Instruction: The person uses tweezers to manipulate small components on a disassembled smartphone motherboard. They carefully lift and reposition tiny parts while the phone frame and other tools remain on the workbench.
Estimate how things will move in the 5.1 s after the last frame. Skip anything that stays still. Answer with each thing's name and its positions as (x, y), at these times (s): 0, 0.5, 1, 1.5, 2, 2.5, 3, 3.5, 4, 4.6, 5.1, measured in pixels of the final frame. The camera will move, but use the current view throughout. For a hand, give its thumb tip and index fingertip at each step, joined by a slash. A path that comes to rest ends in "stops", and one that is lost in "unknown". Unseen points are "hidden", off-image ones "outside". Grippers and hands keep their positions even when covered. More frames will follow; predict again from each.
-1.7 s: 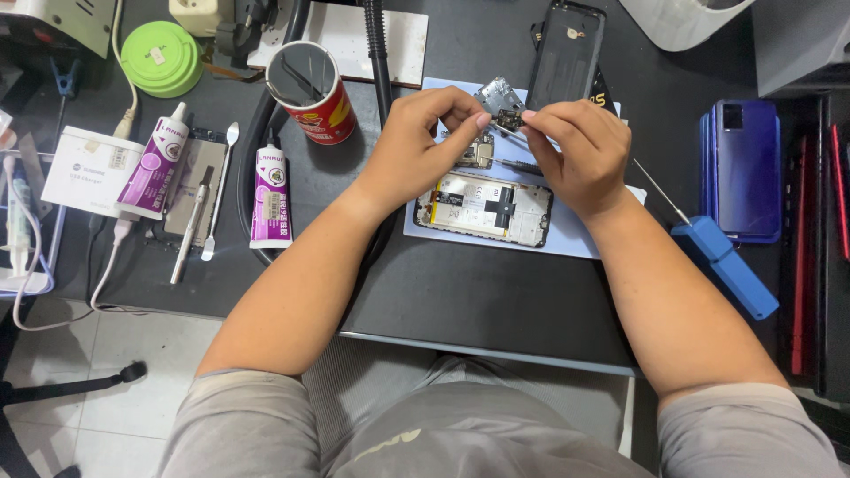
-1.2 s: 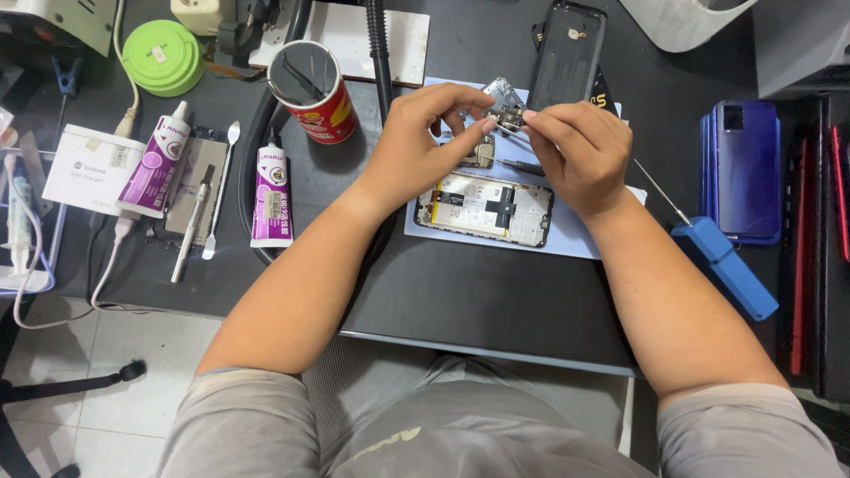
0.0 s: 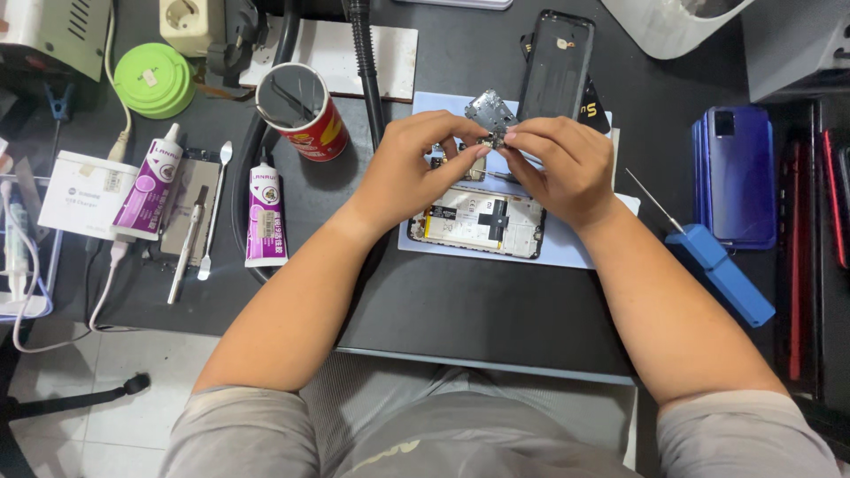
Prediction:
long metal tweezers: (523, 155) (521, 153) (521, 154) (498, 144) (499, 145) (499, 143) (498, 144) (491, 135) (489, 135) (522, 150) (500, 149)
small dark circuit board: (494, 138) (495, 136) (491, 135) (493, 130) (495, 129) (495, 129) (494, 131) (472, 107) (472, 104) (494, 132) (493, 131)
left hand: (484, 156)/(481, 135) (481, 150)/(480, 130) (478, 150)/(477, 129) (474, 139)/(474, 123) (474, 137)/(472, 123) (475, 140)/(473, 124) (481, 148)/(478, 113) (461, 117)/(460, 103) (460, 122)/(460, 102) (477, 147)/(481, 126) (478, 146)/(481, 127)
right hand: (499, 144)/(513, 137) (499, 143)/(513, 127) (499, 140)/(510, 137) (508, 138)/(514, 134) (514, 134)/(516, 125) (512, 136)/(515, 134) (511, 140)/(513, 137) (506, 137)/(519, 124) (503, 137)/(516, 117) (498, 141)/(515, 125) (502, 139)/(509, 124)

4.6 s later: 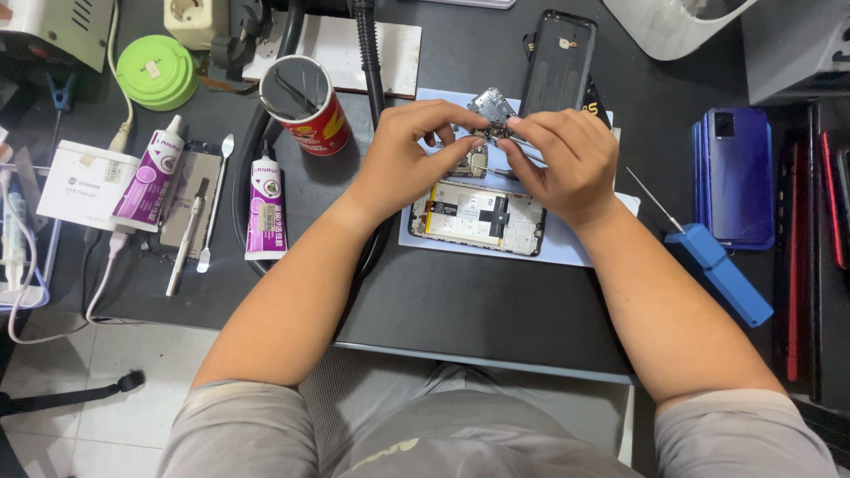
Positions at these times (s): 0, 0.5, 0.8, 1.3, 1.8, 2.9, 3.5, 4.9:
long metal tweezers: (523, 149) (501, 147) (502, 145) (506, 148) (509, 148) (503, 140) (503, 140) (616, 117)
small dark circuit board: (495, 130) (495, 129) (495, 135) (495, 135) (498, 133) (498, 128) (499, 130) (448, 114)
left hand: (478, 145)/(482, 124) (479, 144)/(482, 124) (482, 144)/(482, 130) (481, 138)/(481, 132) (481, 137)/(485, 126) (474, 128)/(472, 118) (481, 143)/(472, 125) (443, 99)/(428, 104)
right hand: (499, 139)/(517, 123) (503, 137)/(511, 122) (503, 140)/(513, 133) (509, 139)/(514, 131) (516, 133)/(518, 130) (516, 131)/(521, 128) (515, 134)/(522, 128) (544, 103)/(570, 85)

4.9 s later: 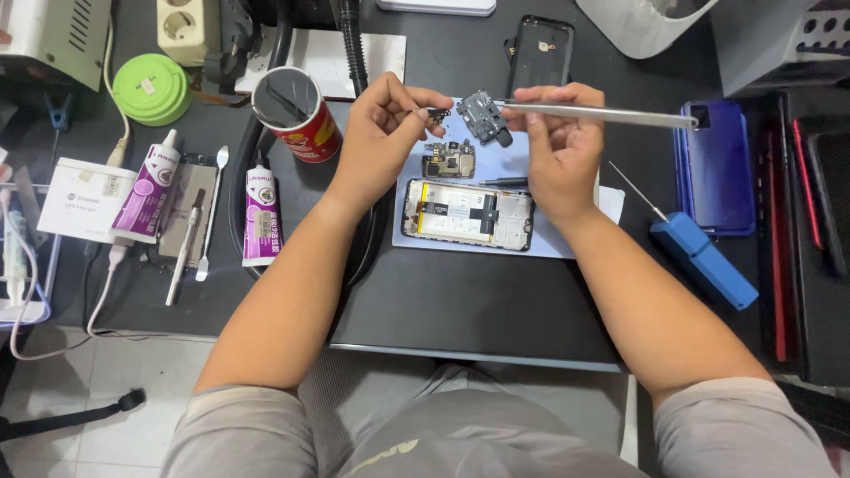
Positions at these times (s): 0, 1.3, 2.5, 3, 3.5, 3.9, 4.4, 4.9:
long metal tweezers: (598, 114) (553, 164) (556, 170) (549, 180) (553, 185) (563, 188) (559, 193) (538, 193)
small dark circuit board: (436, 118) (452, 120) (442, 128) (440, 131) (453, 137) (463, 143) stops
left hand: (430, 103)/(416, 109) (447, 111)/(432, 115) (450, 127)/(438, 117) (450, 128)/(434, 124) (464, 148)/(458, 126) (467, 160)/(469, 142) (474, 151)/(480, 147) (465, 152)/(467, 135)
right hand: (528, 104)/(552, 85) (506, 131)/(508, 121) (495, 135)/(505, 118) (491, 143)/(495, 128) (492, 155)/(496, 136) (496, 154)/(498, 141) (498, 164)/(501, 150) (477, 161)/(481, 145)

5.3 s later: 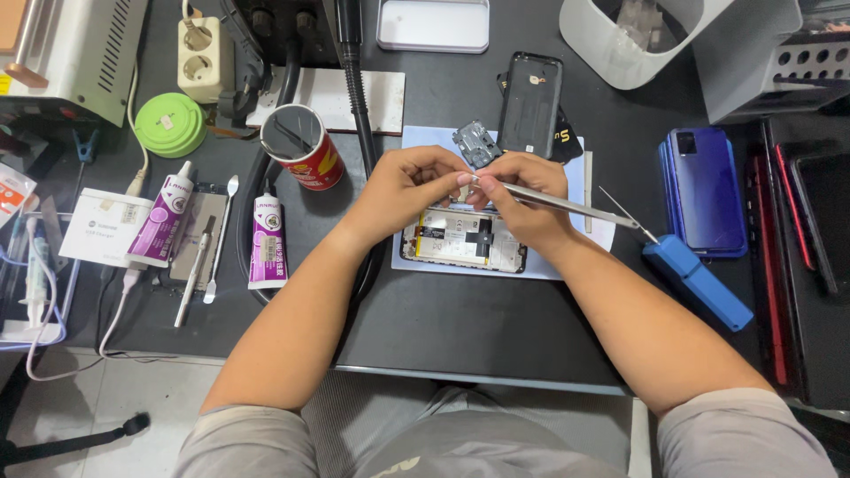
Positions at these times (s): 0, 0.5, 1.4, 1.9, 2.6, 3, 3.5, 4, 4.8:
long metal tweezers: (558, 203) (563, 190) (553, 197) (567, 197) (556, 189) (557, 192) (540, 194) stops
small dark circuit board: (471, 181) (470, 186) (460, 159) (451, 161) (451, 153) stops
left hand: (466, 179)/(467, 179) (467, 189)/(465, 185) (462, 186)/(469, 140) (461, 182)/(455, 147) (457, 172)/(451, 141) (456, 167)/(447, 139) (454, 160)/(453, 132) stops
right hand: (484, 180)/(478, 179) (493, 178)/(485, 185) (499, 159)/(496, 149) (505, 165)/(515, 147) (502, 150)/(499, 126) (500, 155)/(490, 143) (486, 171)/(494, 161) (483, 177)/(490, 170) (484, 177)/(491, 170)

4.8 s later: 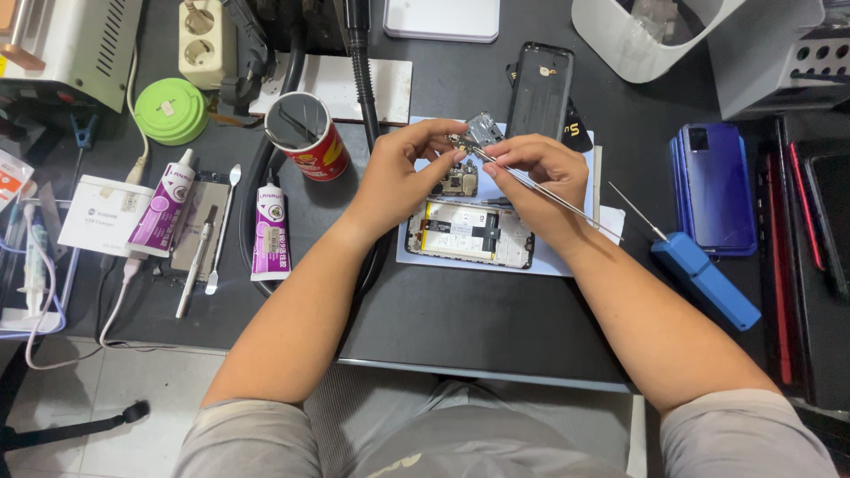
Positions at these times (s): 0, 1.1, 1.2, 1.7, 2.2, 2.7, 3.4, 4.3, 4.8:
long metal tweezers: (542, 190) (545, 191) (546, 191) (543, 192) (527, 209) (529, 200) (547, 195) (552, 188) (561, 164)
left hand: (460, 156)/(465, 125) (457, 156)/(460, 127) (457, 158)/(460, 129) (457, 153)/(462, 126) (452, 157)/(462, 125) (454, 152)/(453, 136) stops
right hand: (490, 170)/(497, 163) (487, 168)/(491, 164) (487, 170)/(491, 165) (486, 167)/(492, 162) (467, 183)/(476, 171) (482, 175)/(491, 168) (498, 158)/(511, 155) (491, 161)/(518, 133) (500, 153)/(529, 121)

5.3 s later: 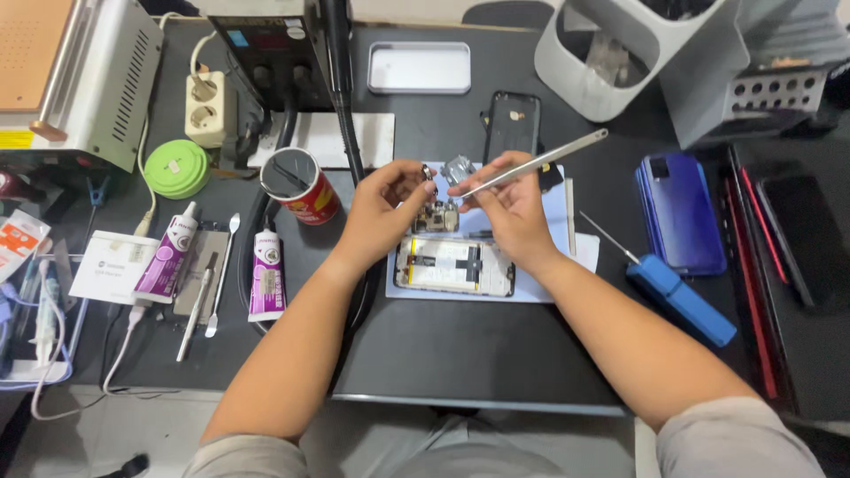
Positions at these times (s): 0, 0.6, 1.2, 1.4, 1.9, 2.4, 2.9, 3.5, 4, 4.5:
long metal tweezers: (534, 165) (535, 188) (538, 188) (541, 193) (544, 197) (543, 197) (547, 199) stops
small dark circuit board: (428, 174) (433, 179) (443, 188) (444, 189) (441, 194) (438, 195) (440, 194) (443, 192) stops
left hand: (434, 186)/(434, 173) (435, 192)/(434, 172) (441, 193)/(432, 184) (441, 193)/(432, 186) (438, 197)/(425, 193) (438, 199)/(424, 194) (436, 198)/(422, 193) (441, 199)/(428, 194) (441, 194)/(428, 187) (442, 195)/(431, 188)
right hand: (476, 183)/(492, 158) (472, 201)/(483, 190) (477, 197)/(488, 187) (478, 198)/(490, 189) stops

